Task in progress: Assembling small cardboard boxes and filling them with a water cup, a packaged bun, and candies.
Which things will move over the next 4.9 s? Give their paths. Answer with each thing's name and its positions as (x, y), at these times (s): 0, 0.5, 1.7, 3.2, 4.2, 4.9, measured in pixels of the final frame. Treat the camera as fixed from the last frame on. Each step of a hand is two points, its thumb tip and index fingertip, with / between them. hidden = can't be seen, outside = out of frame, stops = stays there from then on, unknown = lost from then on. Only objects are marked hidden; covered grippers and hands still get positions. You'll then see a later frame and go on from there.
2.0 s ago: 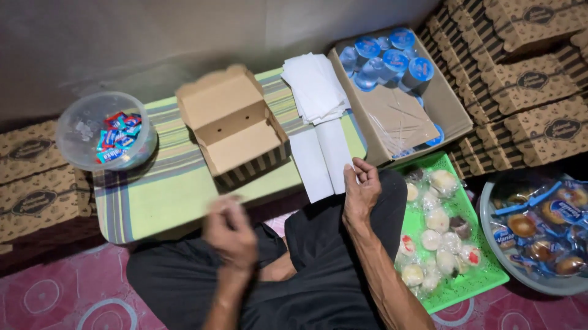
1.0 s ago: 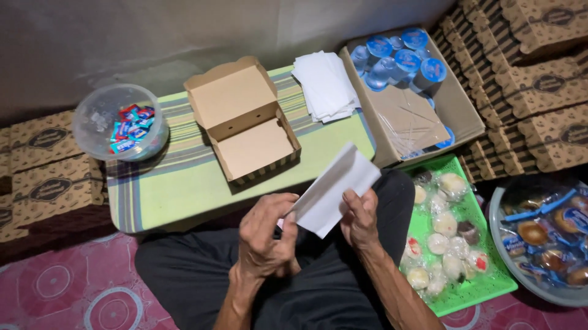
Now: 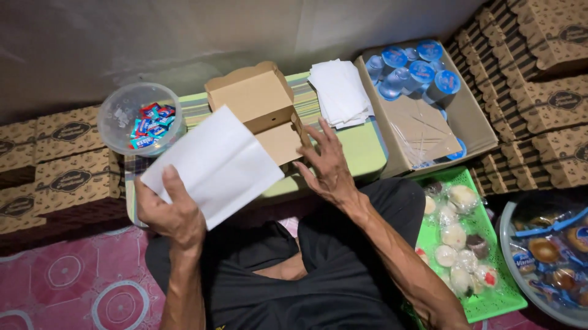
small brown cardboard box with lid: (260, 123) (254, 108) (254, 108) (254, 108) (255, 129) (243, 125)
white paper sheet: (213, 167) (260, 142) (269, 142) (270, 147) (278, 154) (261, 155)
left hand: (171, 163)/(168, 170) (226, 122)/(226, 131) (242, 141)/(232, 132) (236, 149)/(236, 146) (266, 153)/(274, 151) (262, 182)/(261, 175)
right hand: (294, 164)/(298, 152) (326, 143)/(326, 128) (293, 130)/(299, 125) (293, 136)/(292, 127) (278, 187)/(270, 183) (284, 170)/(280, 160)

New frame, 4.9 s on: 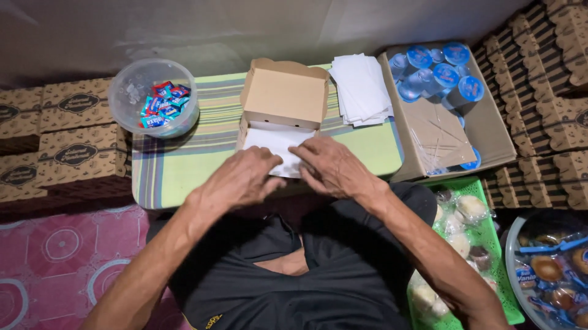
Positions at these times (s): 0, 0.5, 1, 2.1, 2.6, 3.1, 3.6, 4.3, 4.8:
white paper sheet: (277, 147) (276, 149) (270, 152) (255, 149) (272, 152) (284, 150) (302, 152) (299, 148) (270, 145)
left hand: (275, 175)/(273, 168) (259, 193)/(267, 175) (257, 196)/(260, 180) (275, 202)/(280, 183) (261, 196)/(265, 178) (299, 180)/(289, 163) (294, 153)/(278, 140) (283, 146)/(280, 149) (308, 154)/(302, 150)
right hand: (300, 165)/(296, 154) (301, 197)/(292, 178) (288, 163)/(304, 156) (279, 157)/(256, 148) (300, 144)/(284, 128) (322, 145)/(332, 124) (328, 148)/(324, 134) (326, 140)/(324, 136) (327, 138)/(320, 143)

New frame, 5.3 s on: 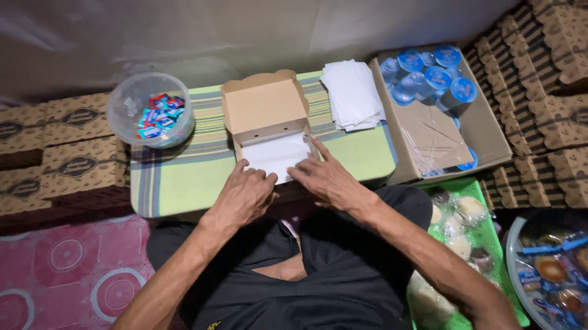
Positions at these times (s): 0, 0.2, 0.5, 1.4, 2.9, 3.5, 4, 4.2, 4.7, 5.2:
water cup with blue lid: (458, 93) (458, 93) (458, 93) (458, 93) (458, 93) (458, 93) (458, 93) (465, 82) (453, 102) (465, 122)
left hand: (267, 196)/(267, 182) (256, 204)/(263, 185) (257, 201)/(264, 184) (266, 195)/(275, 176) (241, 208)/(252, 188) (256, 193)/(259, 177) (218, 153)/(222, 149) (225, 156)/(223, 148) (220, 156)/(221, 149) (209, 156)/(211, 150)
right hand: (310, 190)/(294, 169) (314, 177)/(298, 171) (313, 176)/(299, 170) (312, 177)/(301, 174) (309, 183)/(303, 179) (302, 181)/(297, 171) (430, 110)/(440, 95) (453, 100)/(474, 77) (446, 110)/(462, 96) (447, 141)/(490, 132)

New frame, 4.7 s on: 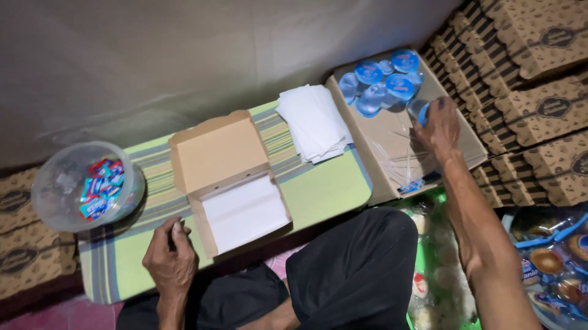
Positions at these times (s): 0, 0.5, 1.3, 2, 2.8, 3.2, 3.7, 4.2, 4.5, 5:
water cup with blue lid: (423, 112) (440, 154) (292, 298) (255, 240) (263, 212) stops
thin clear wrapped straw: hidden hidden hidden hidden hidden hidden hidden (411, 163) (409, 145) (285, 210)
left hand: (177, 228)/(177, 219) (161, 235)/(163, 227) (292, 302)/(283, 235) (243, 274)/(238, 224) (250, 235)/(255, 203) (218, 232)/(213, 208) (172, 236)/(171, 228) (173, 239)/(173, 230) (176, 237)/(175, 228) (171, 241)/(170, 232)
right hand: (418, 120)/(431, 104) (423, 172)/(467, 163) outside/(295, 298) (275, 256)/(273, 258) (269, 222)/(272, 228) (281, 223)/(277, 214) (414, 156)/(411, 143) (417, 156)/(418, 153) (407, 133)/(412, 129) (291, 202)/(284, 192)

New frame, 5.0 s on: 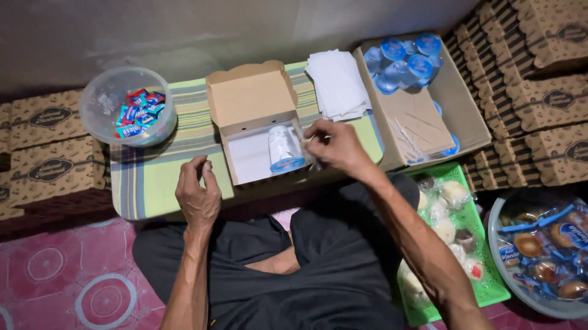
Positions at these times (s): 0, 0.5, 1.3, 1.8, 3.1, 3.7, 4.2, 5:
thin clear wrapped straw: (307, 149) (297, 147) (297, 144) (297, 144) hidden hidden hidden hidden
bun in blue vanilla wrapper: hidden hidden hidden hidden hidden hidden (580, 289) (481, 187)
left hand: (204, 164)/(205, 156) (203, 166)/(205, 158) (202, 167)/(205, 158) (208, 166)/(205, 157) (217, 157)/(220, 153) (211, 159)/(215, 153) (212, 161)/(215, 155) (189, 171)/(196, 165)
right hand: (312, 145)/(307, 135) (301, 136)/(301, 136) (305, 168)/(304, 157) (307, 171)/(309, 156) (523, 257)/(529, 267) (530, 277)/(555, 280) (580, 283)/outside (485, 199)/(499, 184)

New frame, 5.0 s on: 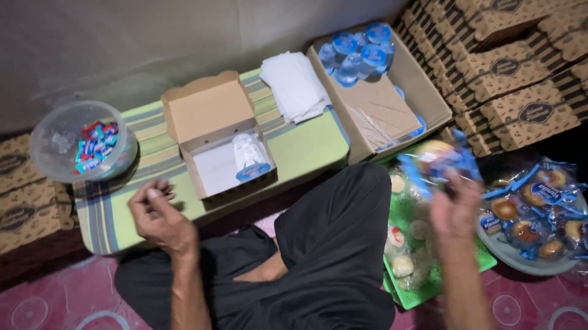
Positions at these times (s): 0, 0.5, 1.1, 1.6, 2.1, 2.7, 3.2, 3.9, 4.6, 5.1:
bun in blue vanilla wrapper: (441, 163) (288, 196) (282, 218) (266, 222) (263, 227) (242, 227) (205, 150) (211, 156) stops
left hand: (156, 193)/(162, 186) (277, 209)/(268, 194) (265, 226)/(262, 210) (264, 232)/(256, 216) (232, 235)/(219, 208) (221, 210)/(230, 215) (179, 146)/(187, 149) (190, 150)/(193, 152) stops
right hand: (446, 174)/(457, 158) (309, 209)/(316, 182) (307, 199)/(298, 194) (284, 212)/(286, 185) (285, 229)/(282, 219) (262, 224)/(262, 212) (225, 138)/(221, 131) (231, 146)/(223, 143) (232, 141)/(230, 139) (231, 139)/(230, 132)

